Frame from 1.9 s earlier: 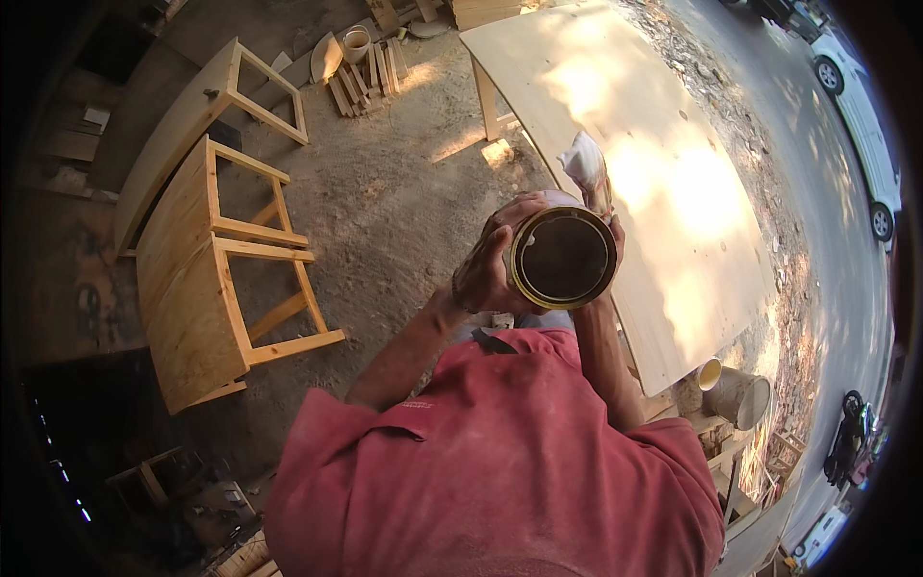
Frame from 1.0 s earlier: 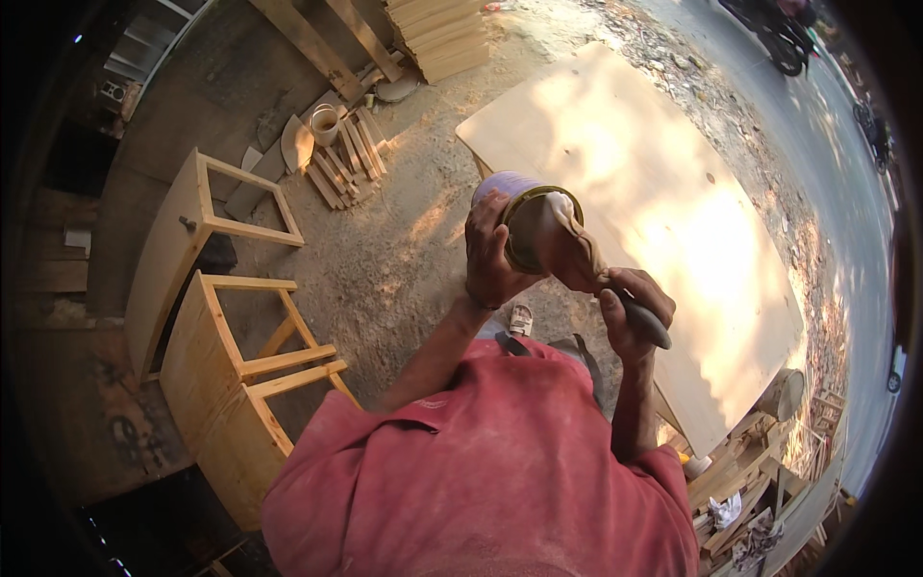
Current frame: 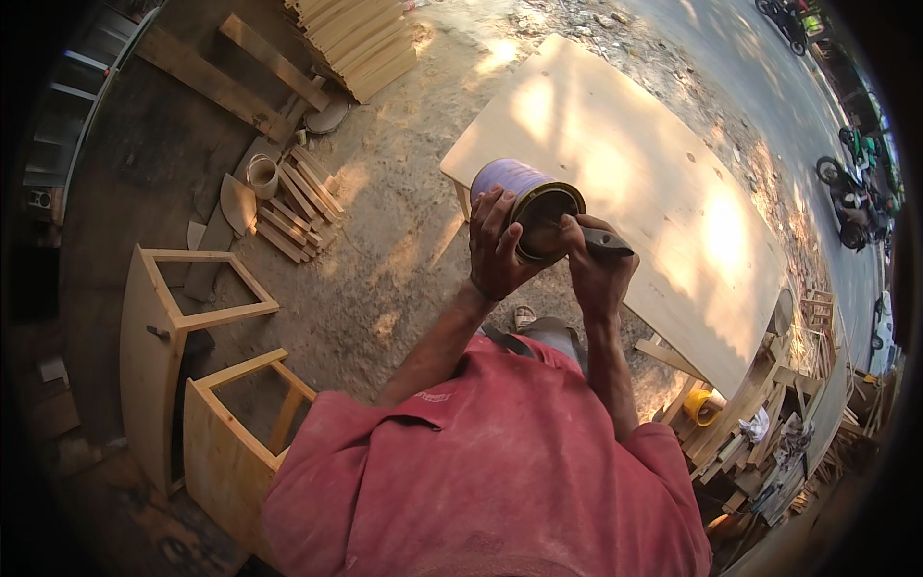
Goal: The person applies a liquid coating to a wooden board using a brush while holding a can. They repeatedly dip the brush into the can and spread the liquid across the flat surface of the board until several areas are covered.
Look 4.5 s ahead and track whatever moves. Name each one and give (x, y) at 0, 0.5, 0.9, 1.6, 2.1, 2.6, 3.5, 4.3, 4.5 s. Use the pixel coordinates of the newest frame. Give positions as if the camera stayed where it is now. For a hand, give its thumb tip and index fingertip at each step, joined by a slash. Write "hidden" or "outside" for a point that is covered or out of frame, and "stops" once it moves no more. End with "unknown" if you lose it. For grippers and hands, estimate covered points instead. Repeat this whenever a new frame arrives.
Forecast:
open metal can with gold rim: (528, 211) (552, 183) (596, 163) (593, 118) (565, 60) (545, 67) (505, 75) (502, 82) (517, 82)
cloth-wrapped paintbrush: (588, 239) (592, 219) (635, 191) (650, 131) (613, 98) (609, 78) (572, 52) (715, 158) (679, 132)
left hand: (561, 249)/(517, 223) (572, 225)/(547, 192) (608, 206)/(600, 165) (606, 153)/(581, 90) (585, 94)/(542, 38) (558, 99)/(521, 43) (523, 99)/(482, 56) (521, 107)/(478, 65) (534, 108)/(493, 63)
right hand: (568, 222)/(576, 220) (570, 207)/(583, 198) (615, 181)/(621, 173) (659, 137)/(660, 130) (634, 118)/(637, 109) (630, 87)/(624, 84) (580, 50)/(583, 52) (715, 151)/(719, 154) (675, 129)/(678, 129)

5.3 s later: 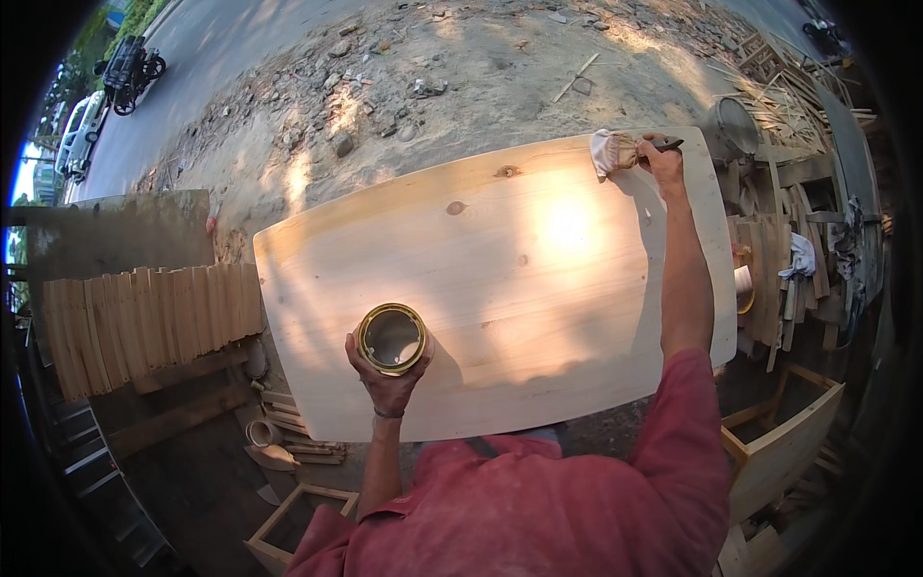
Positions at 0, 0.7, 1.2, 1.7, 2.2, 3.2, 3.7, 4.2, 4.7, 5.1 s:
open metal can with gold rim: (392, 339) (449, 336) (459, 343) (464, 329) (451, 332) (482, 316) (460, 368) (439, 384) (437, 388) (459, 379)
cloth-wrapped paintbrush: (629, 150) (564, 156) (702, 152) (724, 262) (729, 217) (744, 336) (524, 423) (501, 407) (486, 412) (540, 414)
left hand: (426, 359)/(350, 333) (486, 359)/(404, 330) (495, 367)/(413, 335) (496, 356)/(412, 318) (487, 355)/(398, 321) (510, 344)/(435, 297) (506, 381)/(419, 376) (488, 398)/(420, 410) (486, 402)/(425, 419) (510, 398)/(453, 394)
right hand: (637, 142)/(640, 135) (565, 158)/(565, 151) (714, 151)/(714, 156) (735, 267)/(731, 271) (723, 212)/(724, 222) (749, 342)/(752, 339) (541, 454)/(558, 441) (472, 397)/(488, 390) (460, 401)/(475, 394) (557, 412)/(562, 403)

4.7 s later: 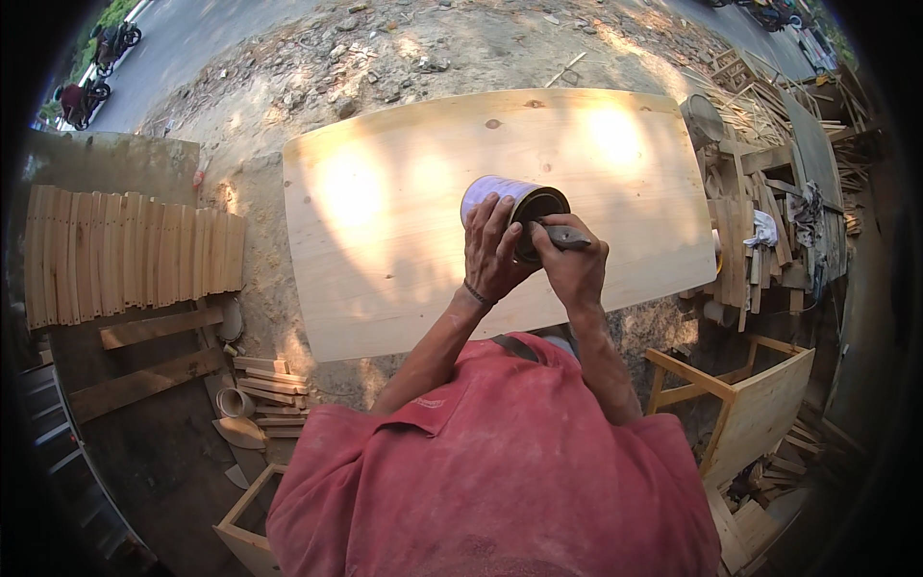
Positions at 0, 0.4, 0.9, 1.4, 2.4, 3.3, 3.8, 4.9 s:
open metal can with gold rim: (516, 215) (530, 214) (634, 214) (643, 232) (660, 225) (611, 238) (578, 269) (473, 330)
cloth-wrapped paintbrush: (560, 235) (605, 232) (671, 236) (700, 258) (702, 287) (668, 294) (725, 277) (692, 283)
left hand: (546, 248)/(521, 221) (563, 250)/(539, 206) (641, 252)/(617, 187) (653, 260)/(621, 203) (660, 255)/(650, 196) (622, 268)/(588, 208) (593, 294)/(545, 242) (499, 345)/(427, 317)
right hand: (538, 223)/(548, 221) (620, 222)/(619, 222) (693, 261)/(688, 254) (710, 272)/(707, 269) (713, 300)/(709, 299) (671, 303)/(671, 298) (720, 284)/(723, 280) (700, 281)/(701, 278)

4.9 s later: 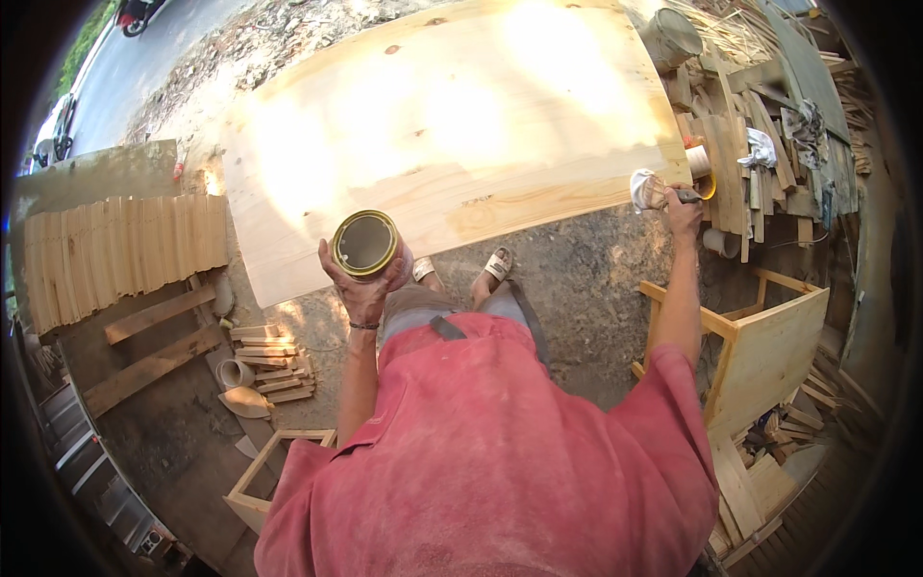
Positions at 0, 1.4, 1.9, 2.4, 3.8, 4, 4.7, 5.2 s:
open metal can with gold rim: (369, 247) (375, 216) (450, 191) (364, 191) (339, 196) (335, 199) (351, 184) (389, 171)
cloth-wrapped paintbrush: (660, 192) (641, 176) (673, 152) (521, 182) (503, 226) (514, 219) (559, 195) (626, 178)
left hand: (399, 261)/(322, 238) (405, 232)/(323, 207) (481, 216)/(400, 170) (396, 208)/(313, 185) (367, 218)/(301, 182) (365, 222)/(298, 186) (379, 205)/(311, 169) (420, 195)/(346, 161)
right hand: (670, 188)/(672, 185) (651, 172)/(652, 172) (671, 160)/(671, 155) (512, 201)/(506, 192) (511, 227)/(514, 225) (524, 222)/(527, 219) (567, 192)/(573, 191) (636, 174)/(641, 175)

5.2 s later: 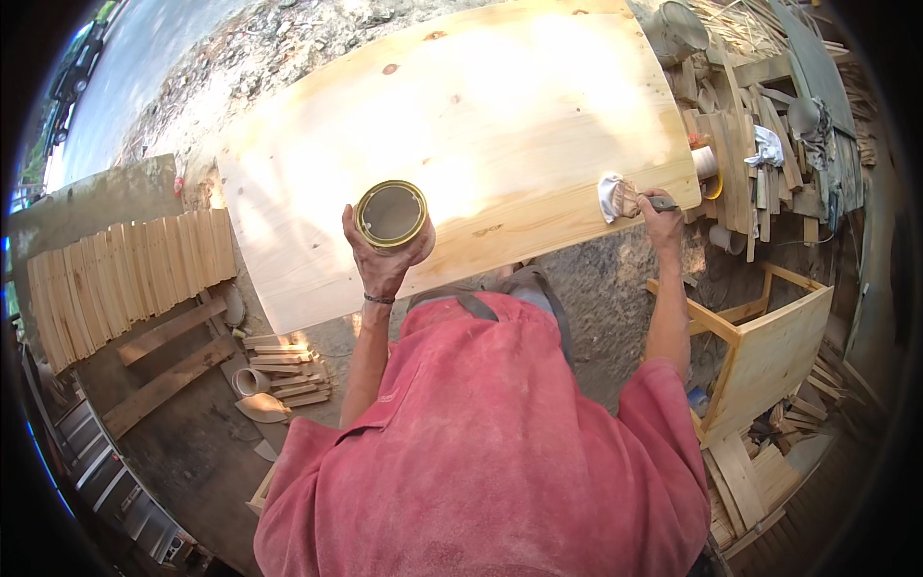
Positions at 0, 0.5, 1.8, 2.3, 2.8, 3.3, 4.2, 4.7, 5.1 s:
open metal can with gold rim: (392, 216) (423, 210) (447, 208) (459, 223) (453, 224) (418, 232) (346, 243) (354, 236) (375, 222)
cloth-wrapped paintbrush: (632, 201) (680, 183) (529, 219) (494, 227) (474, 234) (455, 233) (513, 197) (503, 199) (619, 171)
left hand: (426, 239)/(347, 207) (455, 233)/(374, 196) (473, 239)/(419, 185) (482, 250)/(434, 204) (478, 255)/(433, 212) (445, 265)/(389, 215) (376, 264)/(310, 233) (386, 257)/(316, 226) (407, 244)/(334, 211)
right hand: (642, 197)/(647, 197) (688, 180)/(693, 176) (552, 241)/(561, 224) (485, 224)/(492, 214) (456, 231)/(466, 223) (461, 220)/(464, 219) (525, 197)/(530, 190) (515, 195)/(517, 189) (631, 169)/(635, 163)

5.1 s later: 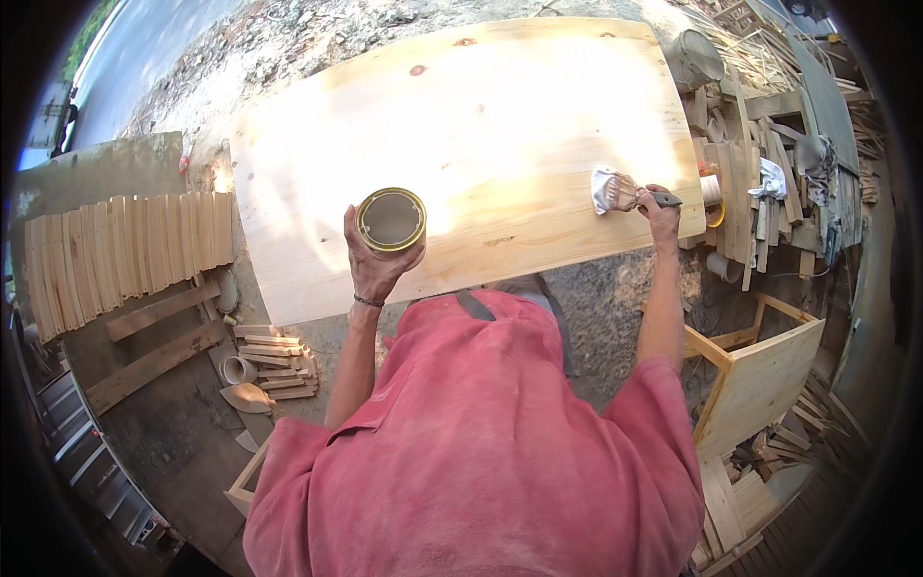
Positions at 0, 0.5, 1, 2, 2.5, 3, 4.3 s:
open metal can with gold rim: (391, 222) (443, 219) (384, 218) (326, 216) (355, 221) (402, 209) (342, 222)
cloth-wrapped paintbrush: (630, 193) (700, 183) (631, 192) (459, 250) (504, 184) (645, 166) (483, 176)
left hand: (420, 247)/(350, 206) (475, 244)/(400, 200) (416, 243)/(343, 204) (354, 236)/(293, 204) (385, 241)/(317, 210) (433, 228)/(359, 195) (373, 242)/(305, 214)
right hand: (642, 192)/(646, 186) (708, 182)/(710, 182) (621, 205)/(620, 194) (453, 253)/(461, 239) (508, 180)/(512, 172) (650, 161)/(653, 155) (471, 183)/(475, 173)

